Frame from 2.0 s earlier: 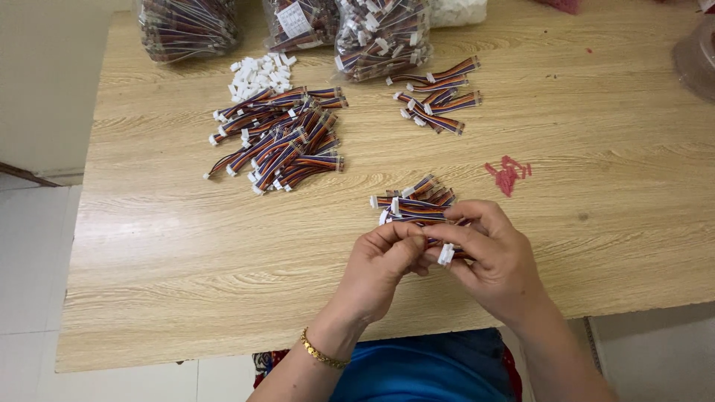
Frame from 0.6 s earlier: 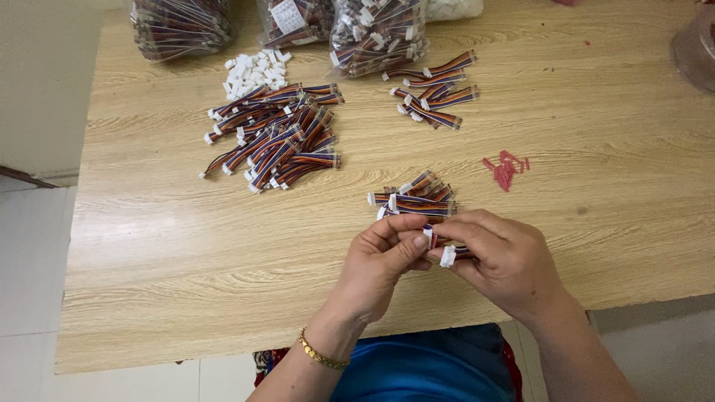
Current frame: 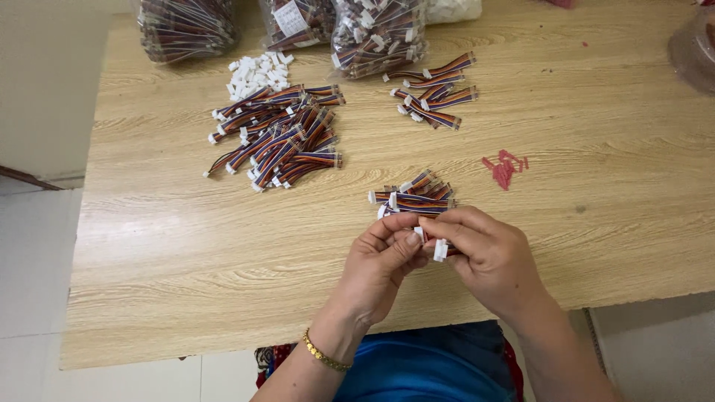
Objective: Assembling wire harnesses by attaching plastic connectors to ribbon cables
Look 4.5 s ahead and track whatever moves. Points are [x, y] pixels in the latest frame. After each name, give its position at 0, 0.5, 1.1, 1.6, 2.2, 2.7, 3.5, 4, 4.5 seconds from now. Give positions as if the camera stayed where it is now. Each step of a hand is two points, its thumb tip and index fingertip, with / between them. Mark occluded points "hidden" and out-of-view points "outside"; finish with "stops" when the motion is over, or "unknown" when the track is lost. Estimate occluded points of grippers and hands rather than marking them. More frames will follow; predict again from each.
ribbon cable with thick white connector: [448, 250] [458, 251] [422, 267] [427, 280] [461, 246] [401, 213] [429, 164] [550, 202] [538, 158]
ribbon cable with white connector: [428, 234] [433, 238] [446, 235] [454, 245] [416, 217] hidden hidden hidden hidden
small pile of ribbon cables: [414, 198] [414, 198] [414, 198] [414, 198] [414, 198] [423, 180] [426, 107] stops
large pile of ribbon cables: [279, 135] [279, 135] [279, 135] [279, 135] [279, 135] [279, 135] [281, 138] [274, 176] [281, 190]
left hand: [417, 236]/[418, 219] [413, 236]/[415, 218] [402, 253]/[407, 237] [410, 266]/[415, 253] [380, 221]/[381, 204] [363, 203]/[362, 185] [313, 112]/[287, 81] [320, 168]/[298, 129] [288, 266]/[280, 248]
right hand: [442, 246]/[418, 225] [427, 263]/[433, 209] [429, 268]/[446, 269] [435, 279]/[450, 281] [446, 275]/[454, 225] [400, 223]/[386, 184] [420, 174]/[428, 128] [548, 202]/[545, 186] [524, 160]/[530, 172]

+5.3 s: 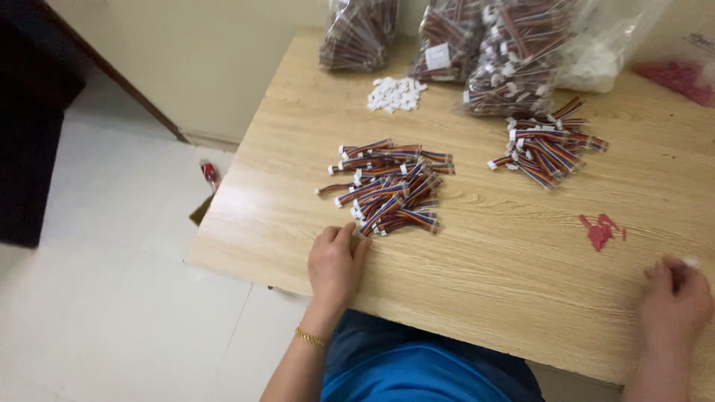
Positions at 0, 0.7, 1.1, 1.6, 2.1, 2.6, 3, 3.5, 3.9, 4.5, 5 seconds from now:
ribbon cable with thick white connector: [681, 270] [552, 297] [532, 296] [498, 268] [485, 257] [495, 242] [499, 243] [495, 239] [513, 231] [487, 247] [492, 254]
ribbon cable with white connector: [381, 212] [390, 209] [469, 252] [476, 257] [465, 244] [477, 239] [480, 241] [474, 239] [487, 236] [500, 234] [485, 241]
left hand: [366, 240]/[353, 225] [370, 231]/[368, 223] [450, 270]/[450, 262] [463, 262]/[454, 237] [469, 246]/[458, 221] [463, 235]/[460, 219] [470, 238]/[466, 224] [470, 233]/[468, 223] [466, 231]/[470, 223] [478, 241]/[484, 237] [463, 237]/[468, 223]
right hand: [661, 266]/[664, 261] [530, 290]/[523, 279] [503, 298]/[505, 273] [483, 272]/[485, 235] [470, 261]/[469, 239] [477, 244]/[475, 225] [479, 247]/[480, 228] [471, 240]/[473, 223] [503, 234]/[502, 227] [492, 244]/[498, 250] [497, 253]/[495, 255]

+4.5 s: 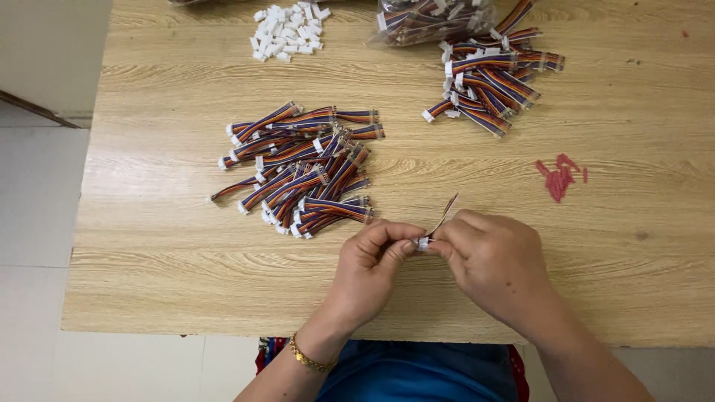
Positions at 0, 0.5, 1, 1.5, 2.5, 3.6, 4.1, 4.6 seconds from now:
ribbon cable with thick white connector: [427, 245] [438, 236] [602, 206] [609, 183] [641, 249] [471, 316] [469, 301] [445, 310]
ribbon cable with white connector: [442, 219] [427, 222] [412, 231] stops
ribbon cable with white connector: hidden hidden hidden hidden [335, 203] [418, 242] [414, 258] [423, 261]
left hand: [414, 241]/[422, 234] [398, 233]/[401, 215] [306, 211]/[313, 188] [285, 216]/[302, 193] [295, 219]/[303, 198] [381, 284]/[379, 267] [399, 281]/[391, 253] [406, 283]/[399, 253]
right hand: [432, 241]/[441, 246] [443, 237]/[441, 236] [575, 202]/[584, 203] [590, 180]/[595, 183] [608, 234]/[611, 218] [439, 306]/[427, 289] [432, 300]/[431, 278] [425, 301]/[414, 283]

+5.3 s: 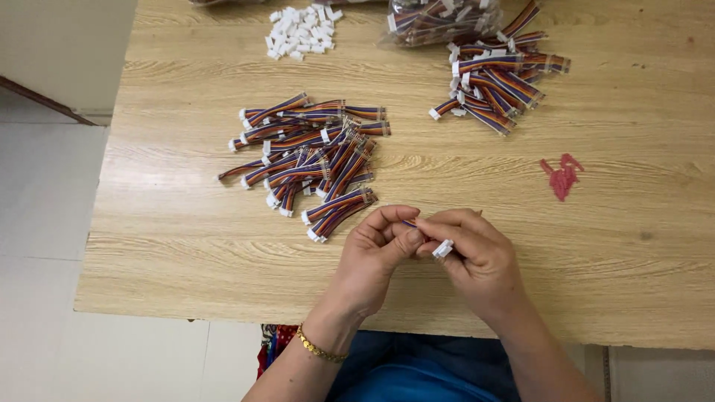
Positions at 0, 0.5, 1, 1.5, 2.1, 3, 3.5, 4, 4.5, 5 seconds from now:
ribbon cable with thick white connector: [449, 252] [460, 232] [431, 240] [472, 210] [615, 186] [636, 181] [573, 215] [496, 229] [476, 242] [464, 250]
ribbon cable with white connector: [428, 236] [442, 213] [448, 214] [426, 198] [426, 190] stops
ribbon cable with white connector: [335, 204] [335, 204] [335, 204] [335, 204] [334, 206] [400, 189] [438, 195] [439, 204] [444, 203] [431, 226]
left hand: [419, 232]/[414, 212] [408, 213]/[412, 201] [420, 235]/[424, 231] [394, 221]/[399, 194] [307, 225]/[305, 212] [379, 231]/[378, 217] [413, 220]/[416, 206] [414, 227]/[412, 208] [411, 225]/[409, 211] [416, 232]/[409, 210]
right hand: [422, 245]/[419, 225] [450, 240]/[450, 235] [431, 242]/[444, 245] [462, 219]/[462, 210] [593, 185]/[593, 182] [602, 174]/[607, 179] [532, 214]/[521, 203] [462, 229]/[450, 220] [436, 234]/[430, 222] [429, 239]/[425, 221]

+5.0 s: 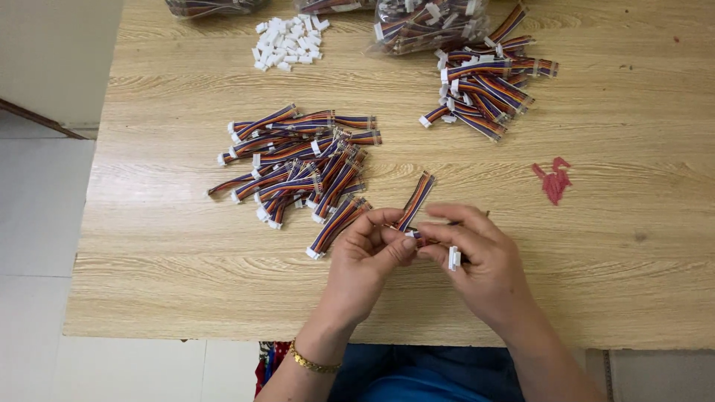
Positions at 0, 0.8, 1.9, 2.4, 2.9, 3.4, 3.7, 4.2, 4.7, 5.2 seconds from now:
ribbon cable with thick white connector: [459, 258] [472, 250] [456, 261] [446, 247] [417, 227] [498, 186] [609, 182] [589, 151] [601, 153] [488, 221]
ribbon cable with white connector: [425, 233] [428, 225] [454, 235] [453, 225] [386, 226] [438, 201] stops
ribbon cable with white connector: [334, 221] [334, 221] [334, 221] [334, 221] [334, 221] [329, 220] [326, 223] [308, 225] [299, 209] [437, 211]
left hand: [410, 241]/[402, 217] [399, 234]/[400, 220] [428, 265]/[427, 254] [423, 253]/[424, 242] [349, 240]/[345, 218] [318, 244]/[306, 229] [297, 247]/[287, 228] [290, 242]/[280, 236] [276, 237]/[268, 221] [404, 233]/[400, 217]
right hand: [423, 247]/[419, 230] [477, 263]/[456, 222] [435, 267]/[448, 267] [430, 253]/[446, 248] [411, 248]/[396, 205] [480, 191]/[482, 182] [586, 182]/[590, 187] [562, 154]/[581, 168] [579, 155]/[588, 165] [451, 235]/[451, 213]

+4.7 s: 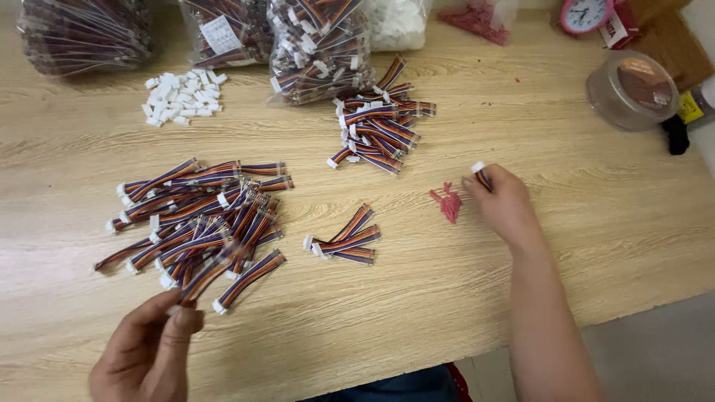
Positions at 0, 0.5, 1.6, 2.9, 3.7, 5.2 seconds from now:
ribbon cable with thick white connector: [483, 178] [400, 253] [351, 280] [354, 285] [484, 197] [426, 271]
ribbon cable with white connector: [208, 275] [350, 253] [321, 271] [363, 257] [342, 236] [342, 236]
ribbon cable with white connector: [249, 280] [249, 280] [249, 280] [249, 280] [251, 274] [346, 264]
left hand: [185, 309]/[175, 292] [324, 279]/[318, 264] [328, 278]/[323, 259] [347, 286]/[348, 273] [241, 297]/[238, 270] [311, 276]/[319, 254]
right hand: [467, 181]/[476, 188] [370, 271]/[367, 250] [337, 290]/[322, 267] [355, 281]/[364, 282] [464, 196]/[476, 192] [393, 283]/[391, 267]

